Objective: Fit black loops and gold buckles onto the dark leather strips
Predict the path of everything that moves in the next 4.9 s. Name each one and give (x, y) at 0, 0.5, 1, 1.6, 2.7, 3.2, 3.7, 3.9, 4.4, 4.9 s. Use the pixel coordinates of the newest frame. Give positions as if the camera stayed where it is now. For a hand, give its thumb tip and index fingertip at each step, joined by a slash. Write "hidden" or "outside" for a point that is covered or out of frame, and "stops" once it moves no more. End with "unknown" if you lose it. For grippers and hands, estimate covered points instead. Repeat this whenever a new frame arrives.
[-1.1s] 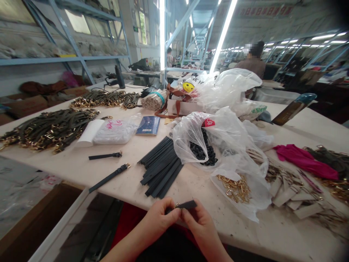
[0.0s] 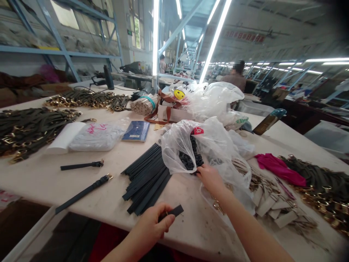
dark leather strip: (171, 213) (172, 198) (170, 199) (170, 215) (162, 223) (163, 232) (169, 233) (170, 232) (170, 240) (170, 243)
gold buckle: hidden hidden hidden hidden (166, 221) (175, 223) (184, 225) (185, 228) (186, 234) (185, 235)
small black loop: hidden (187, 180) (187, 188) (176, 211) (172, 224) (173, 230) (178, 227) (179, 227) (179, 235) (178, 238)
left hand: (174, 217)/(173, 218) (172, 200)/(171, 203) (172, 201)/(171, 204) (171, 217)/(168, 222) (167, 224)/(165, 209) (169, 234)/(167, 232) (168, 243)/(169, 233) (171, 242)/(171, 233) (171, 249)/(171, 238) (169, 251)/(168, 242)
right hand: (199, 174)/(197, 174) (188, 182)/(190, 183) (187, 188)/(188, 192) (179, 210)/(176, 207) (174, 218)/(168, 220) (176, 227)/(178, 235) (174, 226)/(175, 224) (173, 224)/(175, 226) (174, 235)/(177, 235) (173, 245)/(176, 241)

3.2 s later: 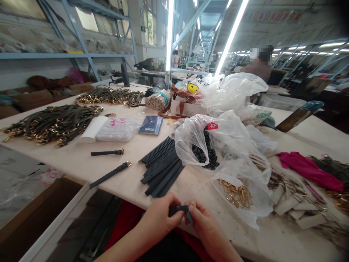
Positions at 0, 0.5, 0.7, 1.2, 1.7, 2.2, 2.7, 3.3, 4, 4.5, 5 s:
dark leather strip: (177, 210) (183, 212) (183, 212) (183, 217) (183, 220) (180, 221) (179, 229) (176, 223) (173, 221) (109, 162) (111, 162)
gold buckle: (188, 205) (197, 207) (197, 209) (198, 214) (197, 215) (193, 216) hidden hidden hidden hidden (124, 149)
small black loop: (186, 209) (190, 208) (191, 208) (192, 214) (191, 217) (188, 218) (189, 226) (184, 221) (181, 221) (125, 152) (126, 152)
left hand: (182, 212)/(181, 211) (181, 219)/(182, 212) (184, 219)/(183, 212) (184, 224)/(183, 217) (182, 226)/(181, 220) (179, 227)/(180, 220) (178, 237)/(182, 228) (175, 227)/(176, 238) (177, 226)/(170, 234) (128, 160)/(128, 156) (147, 178)/(145, 179)
right hand: (189, 207)/(190, 215) (186, 207)/(188, 206) (186, 206)/(187, 209) (187, 214)/(189, 215) (185, 222)/(188, 220) (184, 219)/(184, 217) (187, 228)/(183, 230) (182, 224)/(177, 224) (179, 225)/(175, 218) (182, 212)/(178, 201) (205, 186)/(202, 179)

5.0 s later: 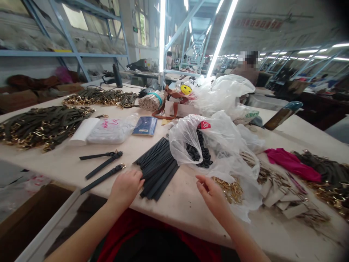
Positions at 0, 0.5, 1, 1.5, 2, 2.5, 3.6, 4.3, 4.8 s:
dark leather strip: hidden (145, 174) (126, 187) (176, 195) (175, 201) (177, 197) (182, 207) (177, 190) (176, 196)
small black loop: hidden hidden (195, 179) (184, 193) (179, 200) (173, 199) (177, 209) hidden hidden
gold buckle: hidden hidden hidden hidden hidden hidden (215, 184) (186, 193) (189, 192)
left hand: (142, 180)/(140, 180) (140, 180)/(138, 178) (140, 177)/(128, 185) (177, 199)/(178, 195) (177, 206)/(178, 204) (177, 202)/(180, 204) (180, 214)/(181, 220) (182, 196)/(179, 202) (177, 199)/(178, 209)
right hand: (199, 184)/(196, 178) (198, 163)/(197, 164) (191, 179)/(195, 181) (187, 189)/(184, 193) (182, 198)/(183, 195) (208, 190)/(205, 192) (215, 185)/(213, 183) (188, 195)/(188, 191) (190, 195)/(190, 191)

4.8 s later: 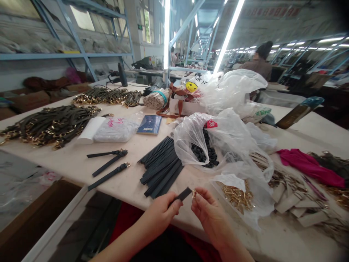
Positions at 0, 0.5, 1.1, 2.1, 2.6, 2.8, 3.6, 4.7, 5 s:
dark leather strip: (181, 197) (185, 205) (184, 207) (182, 197) (179, 191) (182, 185) (173, 202) (172, 214) (171, 214)
gold buckle: (194, 194) (185, 203) (181, 208) hidden hidden hidden (177, 200) (190, 204) (189, 205)
small black loop: hidden hidden hidden hidden hidden (193, 179) (182, 199) (185, 209) (184, 208)
left hand: (182, 201)/(182, 211) (187, 213)/(188, 217) (186, 211)/(181, 218) (185, 202)/(185, 203) (184, 193)/(183, 197) (184, 187)/(184, 192) (175, 205)/(179, 192) (183, 217)/(179, 213) (181, 219)/(178, 212)
right hand: (195, 197)/(195, 192) (189, 205)/(189, 207) (188, 205)/(186, 215) (209, 166)/(206, 166) (206, 163)/(206, 166) (197, 177)/(195, 182) (189, 195)/(182, 195) (183, 207)/(187, 215) (181, 207)/(182, 202)

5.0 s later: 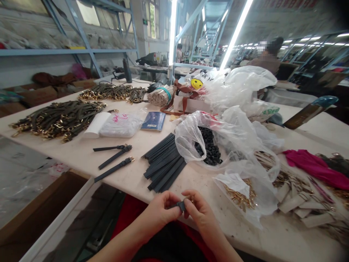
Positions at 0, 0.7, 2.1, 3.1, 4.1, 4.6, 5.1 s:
dark leather strip: (174, 207) (181, 208) (183, 213) (184, 223) (178, 222) (113, 163) (110, 151)
small black loop: (181, 207) (184, 209) (182, 214) hidden (180, 221) hidden hidden
gold buckle: (191, 199) hidden (194, 209) hidden hidden (132, 154) hidden
small black loop: (187, 202) hidden (191, 210) hidden (187, 220) (130, 156) hidden
left hand: (184, 211)/(181, 206) (184, 215)/(183, 208) (179, 216)/(183, 213) (179, 226)/(184, 228) (176, 229)/(177, 227) (130, 164)/(129, 155) (145, 160)/(144, 156)
right hand: (184, 200)/(185, 196) (186, 206)/(189, 209) (185, 213)/(188, 211) (185, 225)/(184, 225) (184, 224)/(177, 219) (181, 195)/(178, 188) (185, 189)/(181, 188)

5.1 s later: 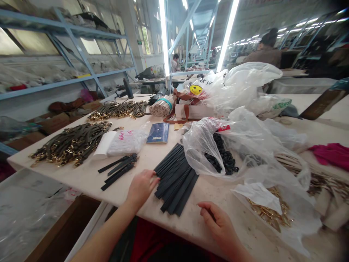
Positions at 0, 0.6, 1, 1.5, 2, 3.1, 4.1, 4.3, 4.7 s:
dark leather strip: hidden (166, 195) (198, 225) (203, 216) (197, 225) (202, 224) (204, 227) (210, 216) (212, 221)
small black loop: hidden hidden hidden (217, 197) (214, 205) (210, 219) (214, 214) (204, 220) (206, 223)
left hand: (155, 178)/(153, 173) (167, 199)/(168, 193) (185, 238)/(207, 230) (209, 204)/(213, 213) (205, 218)/(211, 217) (206, 226)/(210, 238) (206, 237)/(212, 240) (202, 227)/(204, 215) (209, 227)/(208, 223)
right hand: (203, 210)/(198, 207) (223, 192)/(217, 187) (224, 173)/(223, 174) (217, 195)/(210, 193) (214, 203)/(207, 198) (215, 220)/(204, 214) (216, 216)/(208, 212) (210, 219)/(203, 216) (257, 202)/(253, 198)

